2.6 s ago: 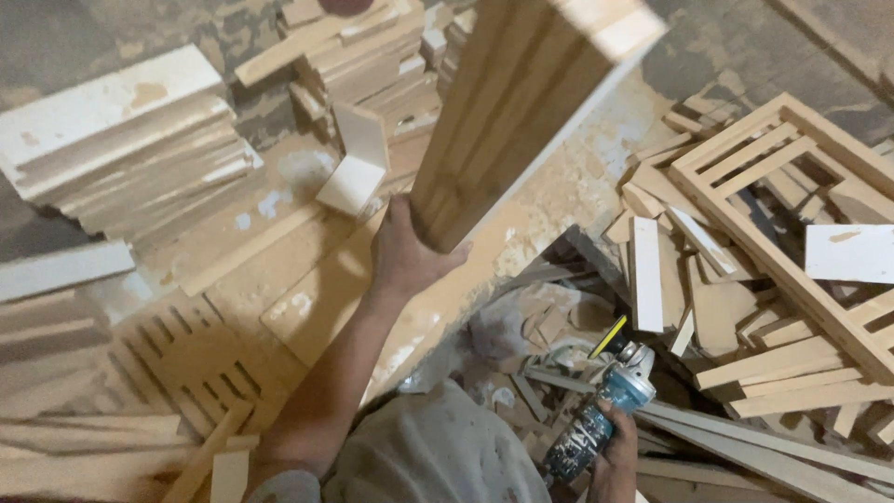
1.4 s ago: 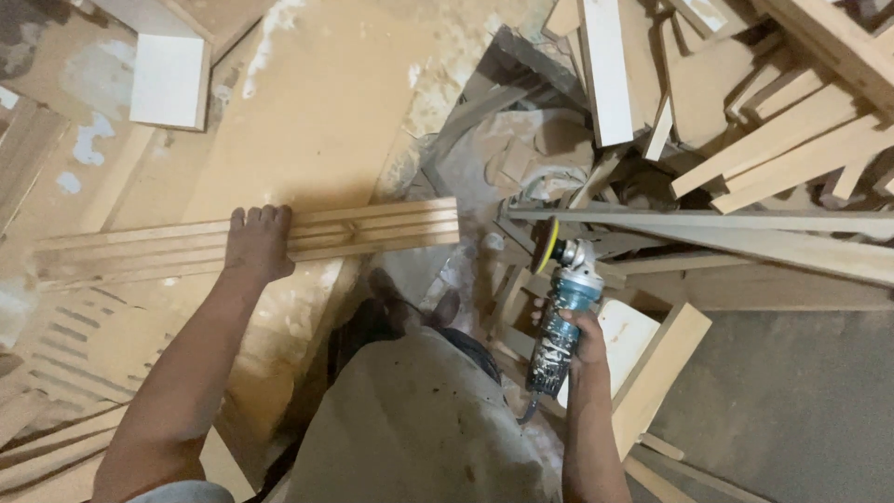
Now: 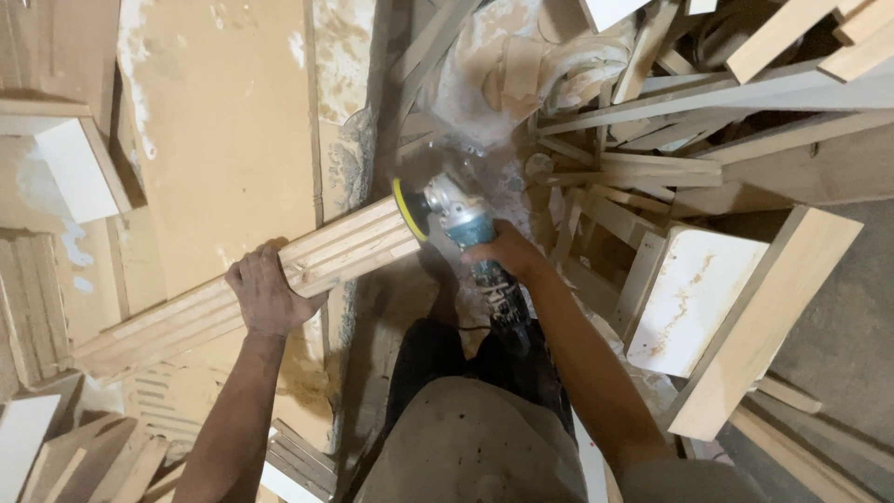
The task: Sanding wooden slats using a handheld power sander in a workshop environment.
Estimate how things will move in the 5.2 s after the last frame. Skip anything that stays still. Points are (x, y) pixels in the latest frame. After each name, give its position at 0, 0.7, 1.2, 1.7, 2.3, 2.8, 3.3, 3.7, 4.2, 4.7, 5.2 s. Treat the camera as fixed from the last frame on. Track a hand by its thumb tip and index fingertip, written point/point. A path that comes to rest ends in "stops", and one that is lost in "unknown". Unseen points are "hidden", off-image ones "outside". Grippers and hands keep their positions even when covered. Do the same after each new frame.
bundle of wooden slats: (258, 289) (257, 285) (255, 288) (256, 288) (250, 292) (243, 282) (145, 283) (170, 338) (257, 304) (252, 310) (247, 318)
teal power sander with yellow disc: (475, 245) (494, 281) (497, 289) (483, 268) (489, 278) (584, 286) (628, 335) (638, 311) (651, 304) (617, 328) (618, 370)
left hand: (337, 280)/(278, 247) (333, 278)/(280, 245) (332, 278)/(278, 248) (330, 281)/(278, 246) (333, 283)/(276, 249) (281, 307)/(246, 245) (199, 308)/(92, 247) (162, 315)/(137, 346) (235, 273)/(234, 324) (229, 295)/(186, 326) (260, 330)/(260, 289)
right hand: (450, 259)/(470, 229) (465, 293)/(484, 256) (463, 299)/(482, 263) (465, 281)/(474, 253) (463, 300)/(476, 256) (575, 284)/(572, 276) (631, 339)/(617, 306) (636, 310)/(615, 299) (654, 316)/(645, 300) (619, 330)/(614, 311) (616, 373)/(609, 344)

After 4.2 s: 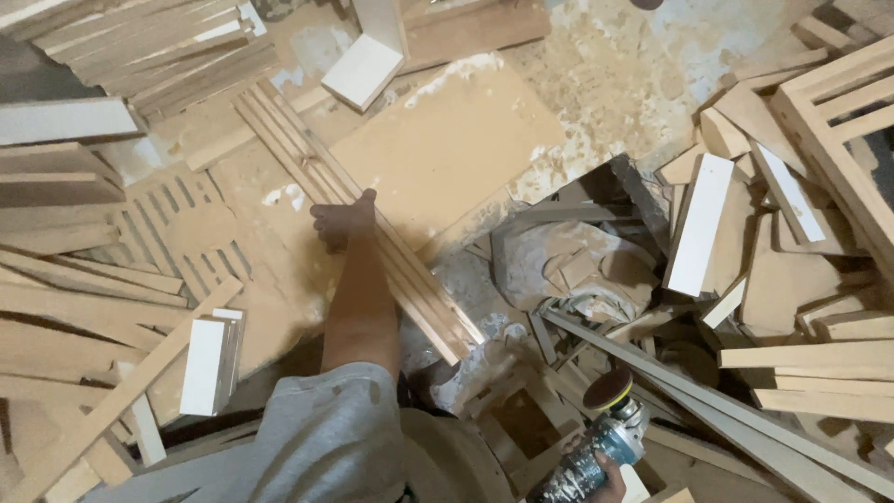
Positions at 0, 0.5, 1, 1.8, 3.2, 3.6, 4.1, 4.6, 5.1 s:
bundle of wooden slats: (356, 221) (360, 220) (360, 221) (288, 81) (331, 211) (334, 221) (345, 225) stops
teal power sander with yellow disc: (601, 447) (573, 445) (558, 473) (560, 446) (533, 475) (510, 441) (490, 379) (499, 365) (501, 362)
left hand: (373, 192)/(324, 215) (363, 199)/(311, 184) (356, 236)/(392, 215) (328, 135)/(250, 84) (334, 247)/(356, 209) (330, 246)/(354, 208) (332, 236)/(342, 206) stops
right hand: (601, 454)/(595, 444) (579, 444)/(575, 434) (561, 471)/(560, 453) (561, 444)/(567, 419) (538, 475)/(525, 460) (502, 438)/(502, 422) (485, 380)/(486, 364) (488, 358)/(491, 355) (494, 355)/(491, 345)

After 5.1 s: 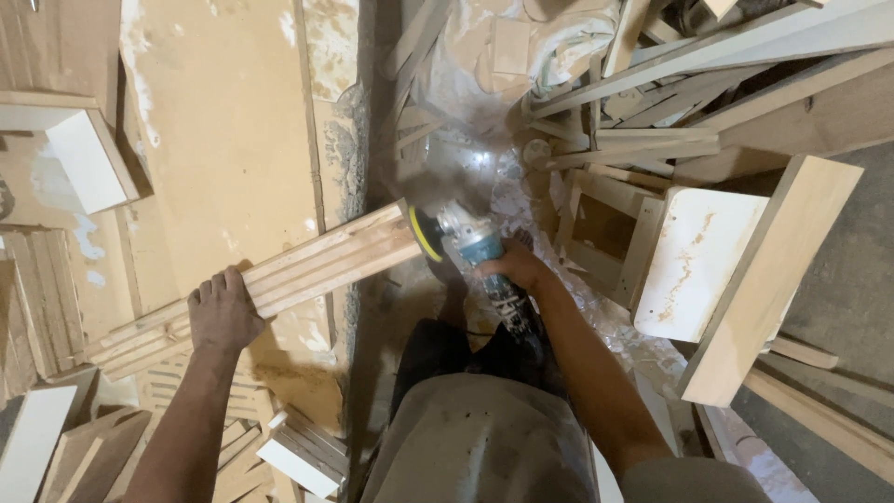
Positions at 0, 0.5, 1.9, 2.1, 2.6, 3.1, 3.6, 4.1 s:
bundle of wooden slats: (257, 289) (254, 288) (249, 285) (236, 279) (261, 254) (248, 269) (272, 260) (265, 267)
teal power sander with yellow disc: (483, 257) (493, 279) (563, 256) (624, 251) (578, 232) (308, 208) (293, 147) (275, 96)
left hand: (253, 314)/(234, 277) (253, 314)/(232, 275) (256, 311)/(234, 278) (277, 290)/(229, 255) (294, 239)/(239, 223) (242, 298)/(223, 301) (256, 287)/(258, 287) (244, 291)/(250, 291)
right hand: (461, 268)/(467, 244) (476, 284)/(483, 258) (562, 259)/(554, 239) (615, 267)/(614, 237) (535, 235)/(566, 197) (335, 256)/(339, 196) (314, 204)/(316, 146) (299, 156)/(295, 86)

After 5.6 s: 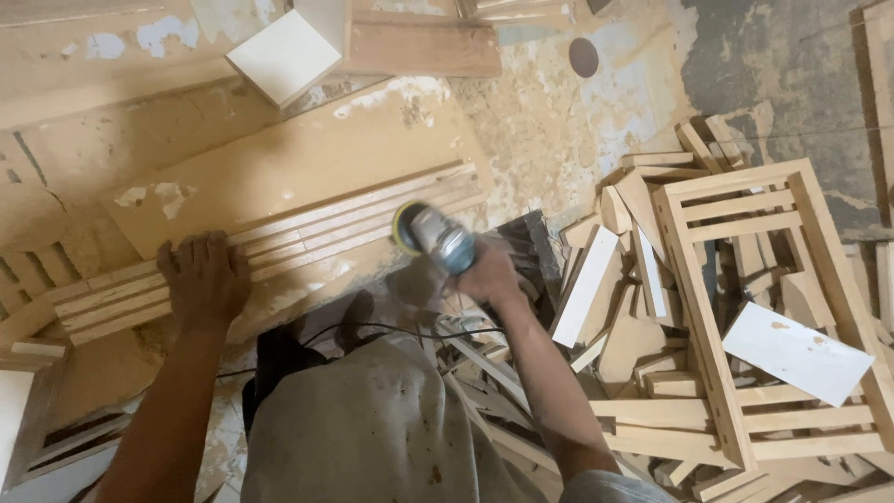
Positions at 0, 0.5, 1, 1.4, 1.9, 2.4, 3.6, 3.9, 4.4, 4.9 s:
bundle of wooden slats: (272, 251) (281, 248) (284, 249) (274, 247) (274, 248) (280, 246) (314, 220) (268, 123) (222, 250) (229, 248)
teal power sander with yellow disc: (447, 246) (461, 252) (296, 279) (267, 284) (283, 310) (316, 266) (546, 337) (538, 308) (528, 289) (519, 308)
left hand: (236, 250)/(218, 241) (221, 247)/(203, 234) (175, 266)/(166, 259) (169, 267)/(160, 257) (167, 264)/(162, 258) (166, 260)/(163, 258) (357, 245)/(334, 176) (303, 152)/(237, 126) (228, 216)/(155, 263) (224, 207)/(153, 259)
right hand: (449, 287)/(462, 243) (446, 279)/(471, 249) (300, 318)/(324, 275) (278, 327)/(296, 287) (299, 348)/(316, 312) (310, 306)/(340, 270) (546, 324)/(546, 320) (539, 299)/(535, 293) (525, 282)/(516, 284) (514, 301)/(510, 295)

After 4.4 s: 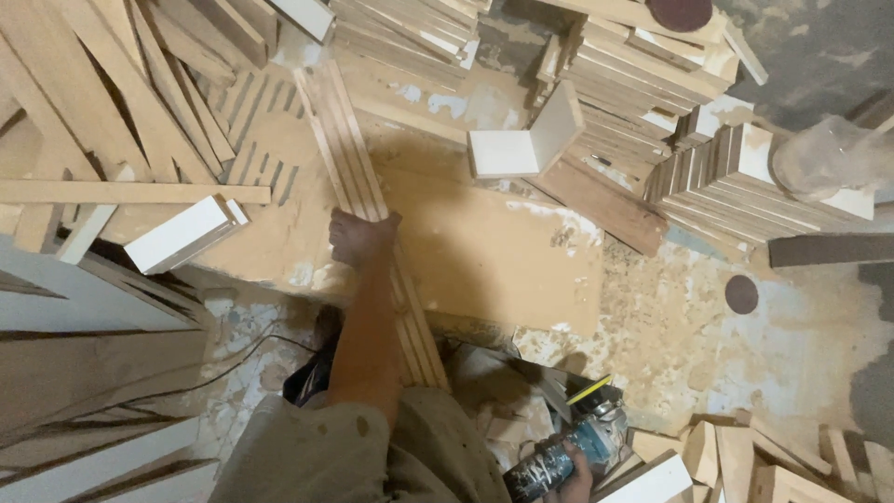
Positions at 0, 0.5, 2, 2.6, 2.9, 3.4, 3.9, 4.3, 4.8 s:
bundle of wooden slats: (374, 231) (378, 233) (371, 226) (368, 223) (369, 224) (369, 225) (372, 225) (377, 225) (394, 201)
teal power sander with yellow disc: (566, 450) (546, 460) (456, 326) (479, 313) (544, 380) (453, 322) (524, 418) (483, 477) (483, 471)
left hand: (397, 213)/(334, 210) (399, 207)/(334, 208) (398, 270)/(410, 227) (398, 269)/(412, 227) (398, 268)/(411, 228) (398, 267)/(410, 227) (388, 267)/(415, 222) (393, 263)/(421, 223) (419, 224)/(430, 204)
right hand: (568, 441)/(557, 437) (546, 449)/(545, 443) (425, 345)/(462, 351) (456, 332)/(491, 330) (511, 381)/(546, 385) (435, 348)/(469, 340) (498, 400)/(526, 423) (480, 454)/(485, 462) (476, 446)/(487, 459)

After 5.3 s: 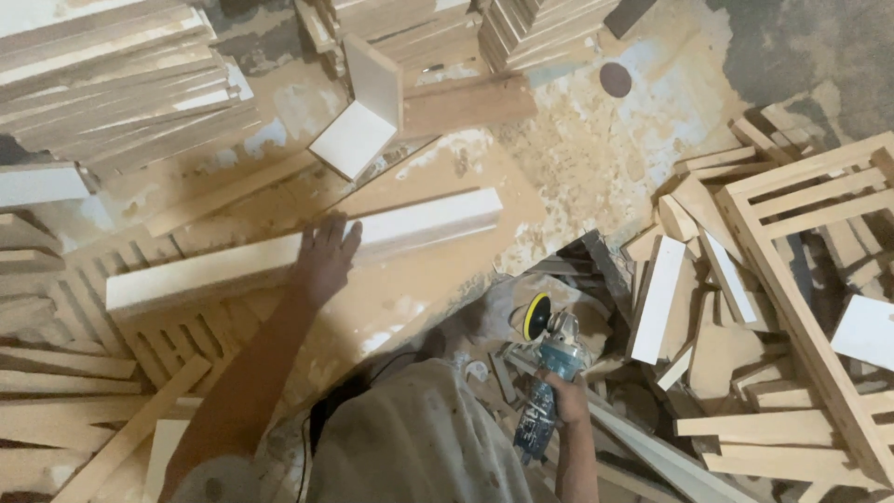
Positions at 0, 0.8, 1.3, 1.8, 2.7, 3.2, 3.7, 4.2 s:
bundle of wooden slats: (307, 254) (309, 247) (344, 301) (343, 301) (351, 295) (348, 297) stops
teal power sander with yellow disc: (550, 377) (556, 389) (541, 335) (491, 285) (479, 266) (527, 273) (561, 241) (474, 282)
left hand: (343, 259)/(355, 221) (354, 260)/(355, 205) (385, 304)/(355, 258) (336, 291)/(316, 275) (335, 289)/(319, 278) (334, 290)/(320, 279) (330, 290)/(315, 284) (328, 289)/(316, 285)
right hand: (538, 374)/(544, 360) (543, 387)/(548, 378) (520, 349)/(544, 335) (488, 320)/(509, 290) (463, 299)/(487, 265) (511, 308)/(532, 285) (543, 269)/(565, 247) (477, 313)/(487, 284)

